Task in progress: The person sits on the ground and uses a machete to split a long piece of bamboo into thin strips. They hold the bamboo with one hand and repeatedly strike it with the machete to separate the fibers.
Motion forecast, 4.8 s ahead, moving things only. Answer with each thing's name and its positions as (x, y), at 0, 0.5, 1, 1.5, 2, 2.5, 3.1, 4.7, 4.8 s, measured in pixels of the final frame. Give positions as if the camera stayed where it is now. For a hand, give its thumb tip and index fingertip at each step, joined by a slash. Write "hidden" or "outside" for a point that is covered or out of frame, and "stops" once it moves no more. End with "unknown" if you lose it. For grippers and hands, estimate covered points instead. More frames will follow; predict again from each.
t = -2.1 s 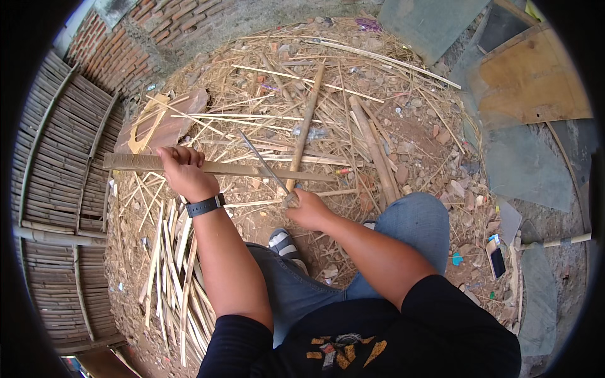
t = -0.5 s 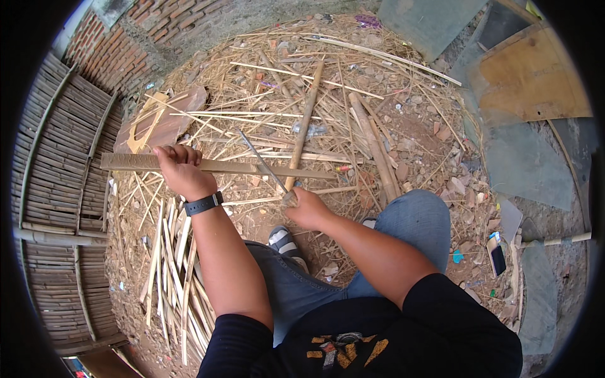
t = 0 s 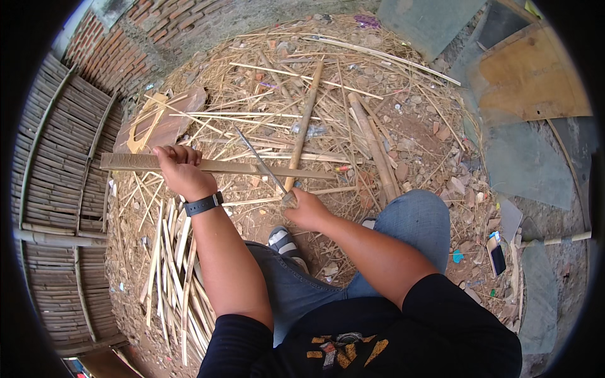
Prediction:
left hand: (153, 148)/(171, 154) (153, 148)/(172, 152) (157, 146)/(175, 149) (156, 146)/(175, 149) (155, 147)/(174, 149) (157, 145)/(175, 149) (164, 142)/(179, 147) stops

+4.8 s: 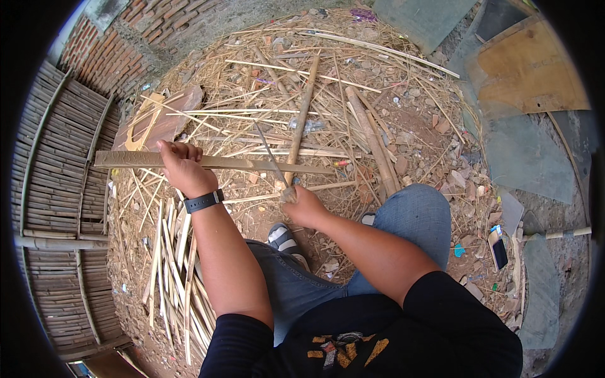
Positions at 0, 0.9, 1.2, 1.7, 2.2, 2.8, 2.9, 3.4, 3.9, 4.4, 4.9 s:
machete: (275, 164) (268, 164) (273, 164) (266, 163) (269, 162) (269, 163) (268, 163) (268, 164) (264, 164) (262, 161) (269, 161)

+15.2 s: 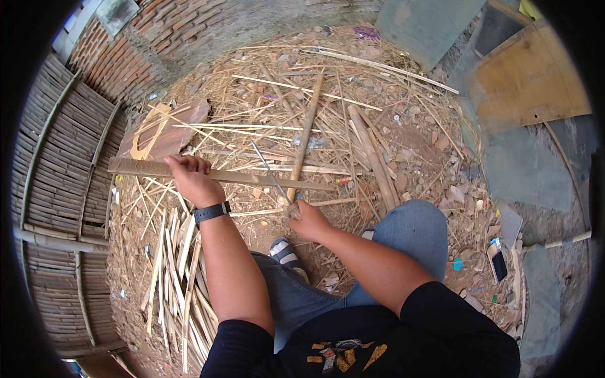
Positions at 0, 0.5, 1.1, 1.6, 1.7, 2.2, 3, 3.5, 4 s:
left hand: (164, 157)/(183, 161) (168, 154)/(184, 160) (165, 156)/(185, 160) (164, 158)/(183, 160) (164, 157)/(184, 160) (165, 156)/(185, 159) (171, 151)/(185, 160) stops

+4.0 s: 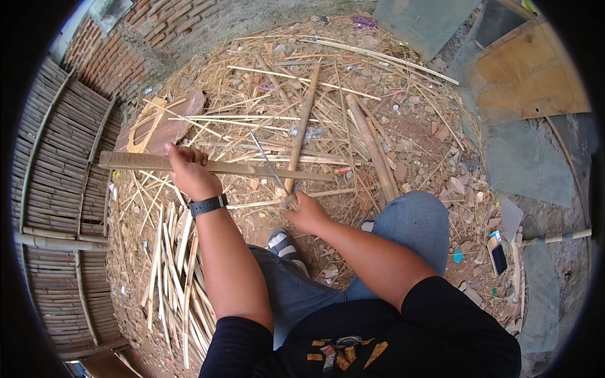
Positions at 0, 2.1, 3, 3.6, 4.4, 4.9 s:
left hand: (166, 143)/(182, 155) (160, 151)/(183, 152) (159, 152)/(182, 151) (160, 150)/(181, 150) (160, 148)/(183, 149) (170, 146)/(198, 148)

